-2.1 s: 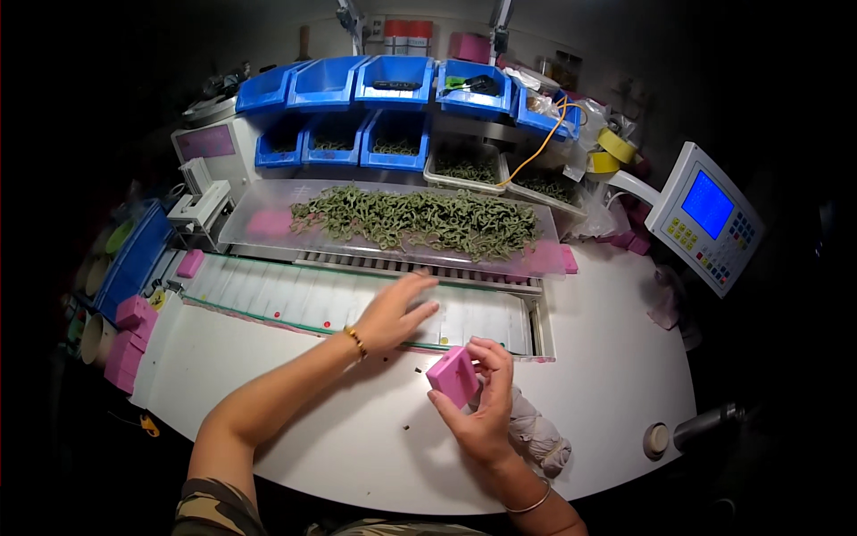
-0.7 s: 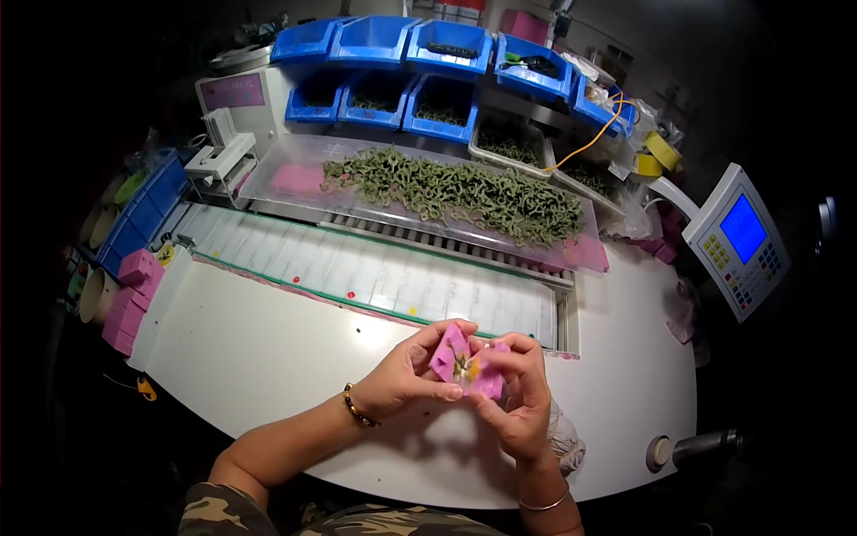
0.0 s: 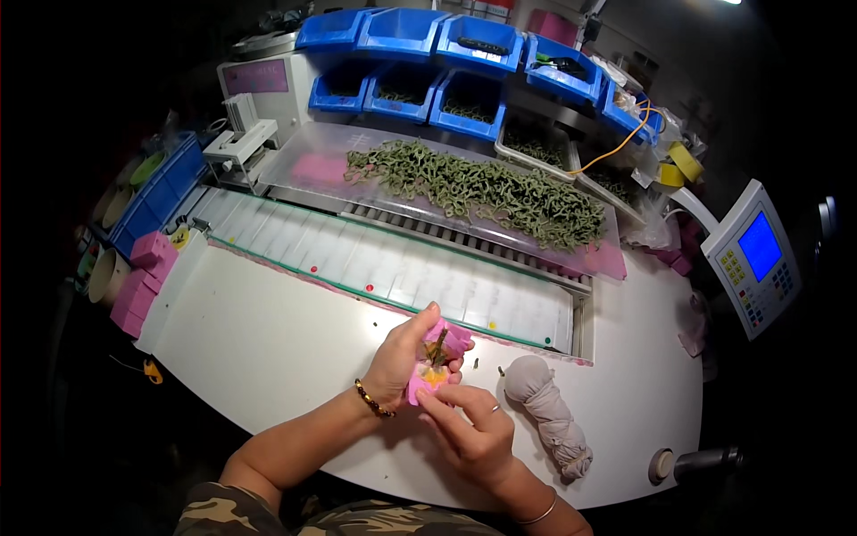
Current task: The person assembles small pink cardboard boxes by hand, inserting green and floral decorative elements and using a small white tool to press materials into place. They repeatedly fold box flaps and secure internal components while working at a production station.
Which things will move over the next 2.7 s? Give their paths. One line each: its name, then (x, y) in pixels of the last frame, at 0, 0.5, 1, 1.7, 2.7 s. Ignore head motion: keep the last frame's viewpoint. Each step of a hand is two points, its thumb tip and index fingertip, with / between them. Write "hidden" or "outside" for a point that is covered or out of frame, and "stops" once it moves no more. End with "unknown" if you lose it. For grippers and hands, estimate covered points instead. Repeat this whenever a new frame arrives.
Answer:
pink rubber mold: (437, 362) (449, 394) (460, 406) (451, 399) (456, 400)
small green molded piece: (438, 350) (453, 382) (491, 359) (479, 355) (490, 364)
left hand: (430, 303)/(460, 343) (467, 344)/(466, 372) (482, 365)/(495, 367) (473, 366)/(479, 368) (481, 377)/(474, 378)
right hand: (427, 417)/(428, 398) (470, 388)/(477, 378) (496, 383)/(505, 378) (499, 378)/(491, 369) (502, 375)/(501, 347)

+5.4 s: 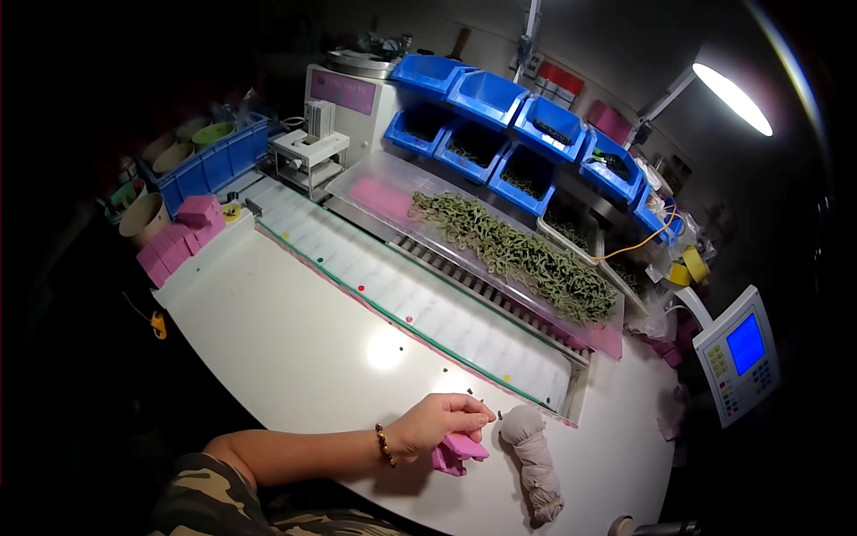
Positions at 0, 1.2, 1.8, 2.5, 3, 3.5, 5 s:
pink rubber mold: (458, 453) (487, 449) (487, 409) (465, 410) (470, 412) (452, 363) (434, 315)
twisted white cloth pouch: (533, 462) (533, 462) (533, 462) (546, 430) (549, 432) (533, 452) (520, 454)
left hand: (483, 417)/(491, 419) (497, 412)/(498, 426) (483, 372)/(493, 406) (464, 369)/(480, 391) (466, 368)/(477, 377) (435, 325)/(457, 352) (426, 337)/(422, 309)

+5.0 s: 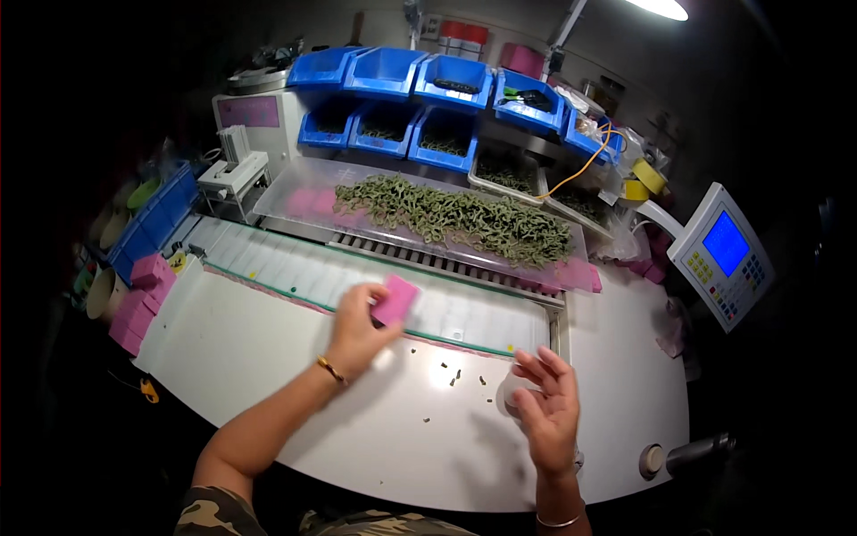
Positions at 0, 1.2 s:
pink rubber mold: (394, 300) (342, 262)
left hand: (395, 323)/(383, 297) (397, 341)/(401, 317)
right hand: (518, 394)/(542, 352) (685, 442)/(699, 448)

